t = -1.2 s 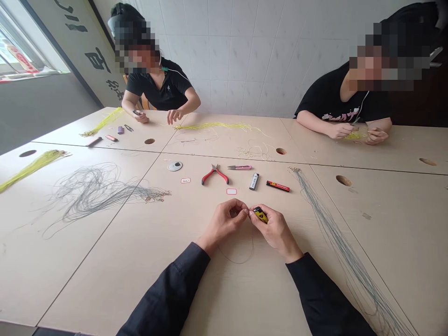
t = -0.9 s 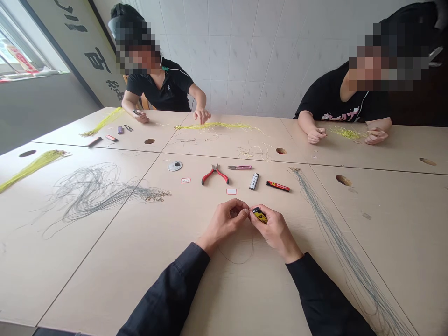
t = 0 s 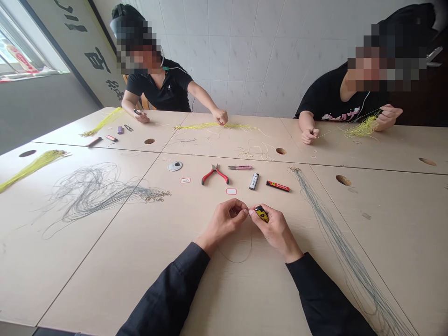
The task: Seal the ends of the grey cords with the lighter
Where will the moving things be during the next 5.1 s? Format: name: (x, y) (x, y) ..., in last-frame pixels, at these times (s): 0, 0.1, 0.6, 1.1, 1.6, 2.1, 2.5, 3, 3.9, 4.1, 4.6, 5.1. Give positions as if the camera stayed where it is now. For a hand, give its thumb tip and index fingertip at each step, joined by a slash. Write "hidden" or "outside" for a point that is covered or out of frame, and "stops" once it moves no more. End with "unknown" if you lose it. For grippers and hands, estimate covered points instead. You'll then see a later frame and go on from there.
right hand: (250, 211)/(249, 216) (250, 211)/(249, 216) (249, 212)/(249, 216) (249, 212)/(248, 216) (248, 214)/(247, 217) (250, 210)/(251, 216) (250, 210)/(251, 217) (251, 213)/(254, 219) (250, 210)/(251, 216) (250, 210)/(250, 215) (250, 211)/(249, 215) (258, 205)/(260, 223)

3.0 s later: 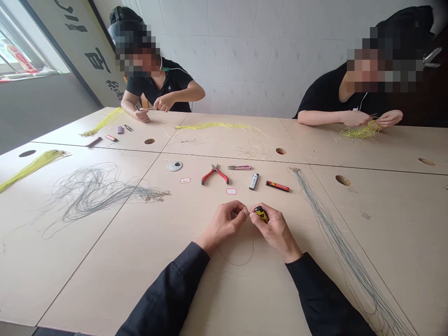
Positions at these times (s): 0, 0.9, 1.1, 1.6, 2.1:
right hand: (251, 213)/(254, 219) (250, 210)/(251, 216) (250, 210)/(250, 215) (250, 211)/(249, 215) (258, 205)/(260, 223)

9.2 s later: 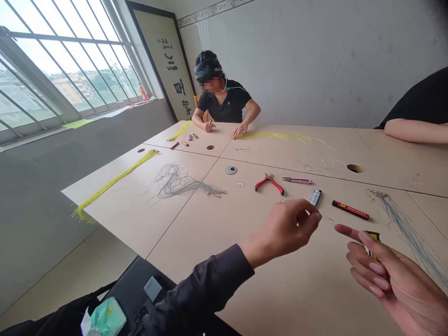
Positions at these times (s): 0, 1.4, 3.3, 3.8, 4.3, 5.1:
yellow and black lighter: (372, 245) (351, 242) hidden hidden (340, 233) (341, 231)
thin grey cord: (328, 219) hidden (264, 233) (264, 233) (236, 226) (225, 218)
left hand: (322, 217)/(321, 221) (310, 229)/(310, 230) (169, 182)/(171, 176) (183, 180)/(187, 175) (313, 220)/(325, 217) (316, 217)/(316, 223)
right hand: (357, 232)/(346, 238) (330, 235)/(327, 239) unknown

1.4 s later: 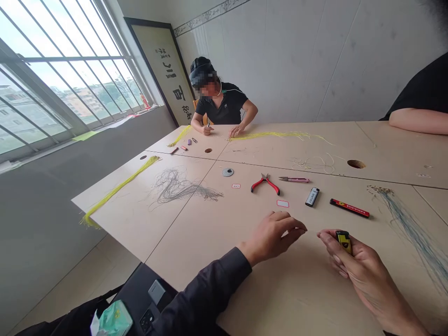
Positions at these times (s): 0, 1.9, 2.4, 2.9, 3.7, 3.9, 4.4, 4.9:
yellow and black lighter: (344, 243) hidden hidden (336, 233) stops
thin grey cord: hidden (262, 234) (262, 234) (235, 228) (222, 220) stops
left hand: (302, 230)/(303, 231) (168, 187)/(170, 181) (180, 185)/(184, 179) (306, 220)/(318, 217) (309, 218)/(310, 224) (309, 219)/(309, 224) (309, 224)/(309, 228) (308, 223)/(307, 227)

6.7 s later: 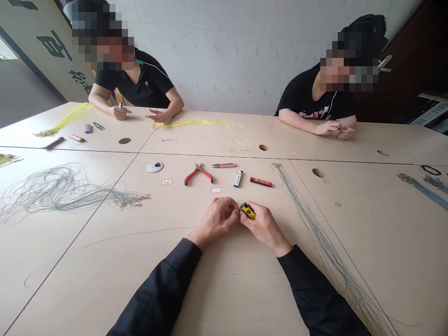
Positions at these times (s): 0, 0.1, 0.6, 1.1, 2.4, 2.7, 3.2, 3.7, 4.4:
right hand: (240, 213)/(247, 218) (240, 213)/(246, 218) (240, 212)/(247, 218) (241, 208)/(245, 215) (241, 208)/(243, 213) (241, 208)/(246, 216) (241, 207)/(247, 216) (246, 203)/(245, 208) (246, 201)/(253, 221)

